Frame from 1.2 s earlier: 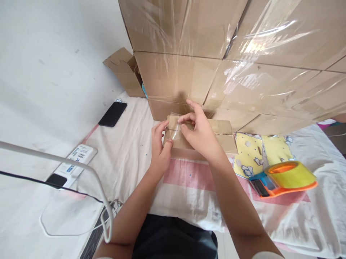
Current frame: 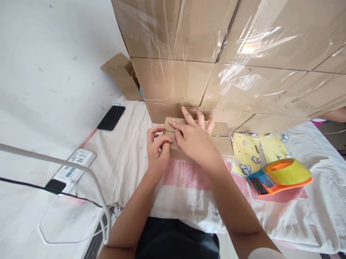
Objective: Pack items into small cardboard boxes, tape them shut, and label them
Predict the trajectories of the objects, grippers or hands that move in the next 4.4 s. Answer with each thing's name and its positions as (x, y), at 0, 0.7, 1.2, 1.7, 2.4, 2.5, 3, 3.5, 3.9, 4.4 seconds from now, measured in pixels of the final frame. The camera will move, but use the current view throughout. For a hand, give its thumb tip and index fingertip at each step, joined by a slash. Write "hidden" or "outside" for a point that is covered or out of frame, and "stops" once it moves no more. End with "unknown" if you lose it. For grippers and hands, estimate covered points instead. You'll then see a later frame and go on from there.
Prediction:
small white label: hidden hidden hidden hidden hidden hidden (232, 185) (227, 190) (242, 196) (245, 193)
clump of blue-edged labels: hidden hidden hidden hidden hidden hidden (225, 183) (212, 179) (231, 179) hidden
left hand: (166, 140)/(172, 143) (167, 140)/(176, 134) (168, 141)/(174, 133) (164, 143)/(174, 133) (164, 141)/(173, 131) (164, 143)/(170, 131) (229, 200)/(223, 180) (214, 174)/(208, 182) (236, 178)/(229, 185) (250, 162)/(248, 157)
right hand: (176, 129)/(169, 124) (208, 123)/(209, 119) (273, 154)/(271, 155) (249, 169)/(249, 170) (249, 157)/(247, 157) (250, 156)/(248, 155) (237, 189)/(238, 193) (233, 190)/(232, 196) (250, 200)/(244, 204) (252, 197)/(245, 198)

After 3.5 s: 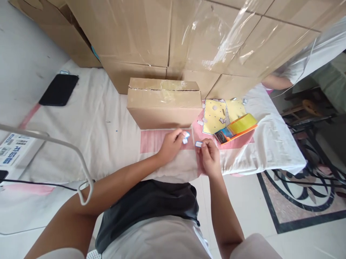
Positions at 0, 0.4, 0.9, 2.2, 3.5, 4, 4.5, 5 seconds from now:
small cardboard box: (164, 104) (164, 104) (164, 104) (164, 104) (147, 104) (167, 140) (291, 163) (280, 135)
small white label: (198, 144) (212, 144) (216, 144) (194, 120) hidden hidden hidden hidden
clump of blue-edged labels: (185, 137) (203, 134) hidden hidden hidden hidden hidden hidden
left hand: (186, 132)/(182, 141) (205, 132)/(199, 139) (218, 122)/(217, 119) (143, 108)/(146, 97) (128, 106)/(120, 92) (139, 129)/(137, 128) (318, 133)/(305, 126) (222, 148)/(233, 152)
right hand: (203, 143)/(202, 148) (215, 146)/(211, 150) (216, 144)/(212, 147) (197, 121)/(195, 123) (175, 137)/(177, 114) (183, 182)/(189, 161) (271, 194)/(296, 189) (288, 153)/(324, 146)

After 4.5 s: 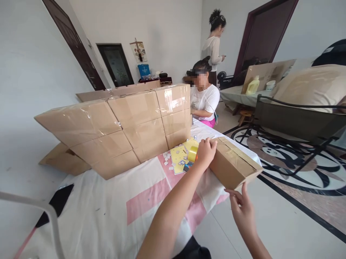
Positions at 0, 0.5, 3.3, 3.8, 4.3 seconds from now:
small cardboard box: (232, 163) (219, 146) (197, 129) stops
small cardboard box: (65, 160) (65, 160) (68, 202) hidden hidden
blue and white plastic packet: hidden hidden outside (151, 176) (127, 188)
left hand: (216, 142)/(213, 140) (179, 179)/(185, 178) (48, 225)/(56, 218) unknown
right hand: (230, 194)/(243, 179) (223, 158)/(234, 144) (82, 244)/(82, 246) (146, 195)/(143, 193) (140, 177)/(142, 184)

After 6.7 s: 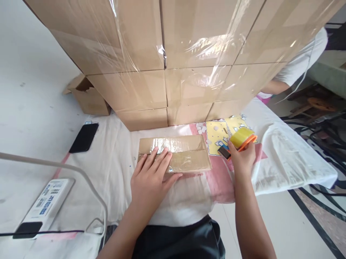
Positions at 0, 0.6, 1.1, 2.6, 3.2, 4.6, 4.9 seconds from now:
small cardboard box: (174, 155) (172, 166) stops
orange and blue tape dispenser: hidden (230, 159) (217, 179) hidden (228, 219) (268, 156) (261, 151)
strip of clear tape: hidden hidden hidden (221, 234) outside outside (143, 253)
left hand: (180, 170)/(171, 154) (171, 193)/(172, 194) (215, 198)/(214, 191) (219, 247)/(218, 256) outside outside outside

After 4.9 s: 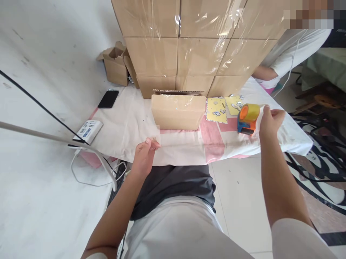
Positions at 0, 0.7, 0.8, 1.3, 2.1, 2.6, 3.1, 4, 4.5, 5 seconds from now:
small cardboard box: (178, 111) (178, 111) (178, 111) (178, 111) (178, 107) (179, 99) (180, 100) (183, 95) (184, 94) (183, 88)
strip of clear tape: (157, 138) (166, 169) (164, 167) (172, 170) (186, 87) (188, 90) (190, 98) (192, 94) stops
clump of blue-edged labels: (216, 113) (216, 113) (216, 113) (216, 113) (216, 113) (216, 113) (216, 113) (216, 113) (215, 108) (216, 100)
left hand: (149, 139)/(159, 148) (156, 153)/(168, 154) (149, 148)/(165, 153) (148, 146)/(159, 149) (168, 100)/(173, 87) (173, 101)/(174, 91) (171, 104)/(174, 96) (195, 114)/(198, 101) (194, 116)/(198, 103) (206, 131)/(211, 129)
right hand: (266, 105)/(269, 114) (176, 172)/(176, 177) (175, 175)/(177, 180) (181, 169)/(180, 177) (186, 88)/(191, 91) (191, 92)/(192, 93) (189, 95)/(191, 96) (220, 114)/(219, 112) (219, 110)/(220, 110) (217, 95)/(219, 99)

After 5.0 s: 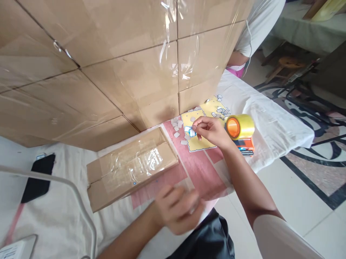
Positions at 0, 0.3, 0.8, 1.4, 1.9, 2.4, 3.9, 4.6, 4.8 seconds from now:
small cardboard box: (132, 168) (132, 168) (132, 168) (132, 168) (132, 168) (132, 168) hidden (136, 158) (135, 158)
clump of blue-edged labels: (192, 132) (190, 128) (185, 131) (184, 134) (186, 132) (193, 134) stops
small white label: hidden hidden hidden hidden (182, 137) (185, 138) (165, 155) stops
left hand: (196, 197)/(201, 200) (208, 155)/(211, 153) (188, 140)/(187, 134) (186, 139)/(185, 132) (180, 137)/(182, 136) (183, 137)/(186, 136) unknown
right hand: (191, 127)/(195, 128) (191, 124)/(194, 123) (187, 133)/(190, 132) (185, 134)/(186, 136) (189, 133)/(191, 134) (197, 131)/(199, 123) (169, 156)/(168, 160) (173, 163)/(160, 154) (172, 164)/(158, 154)

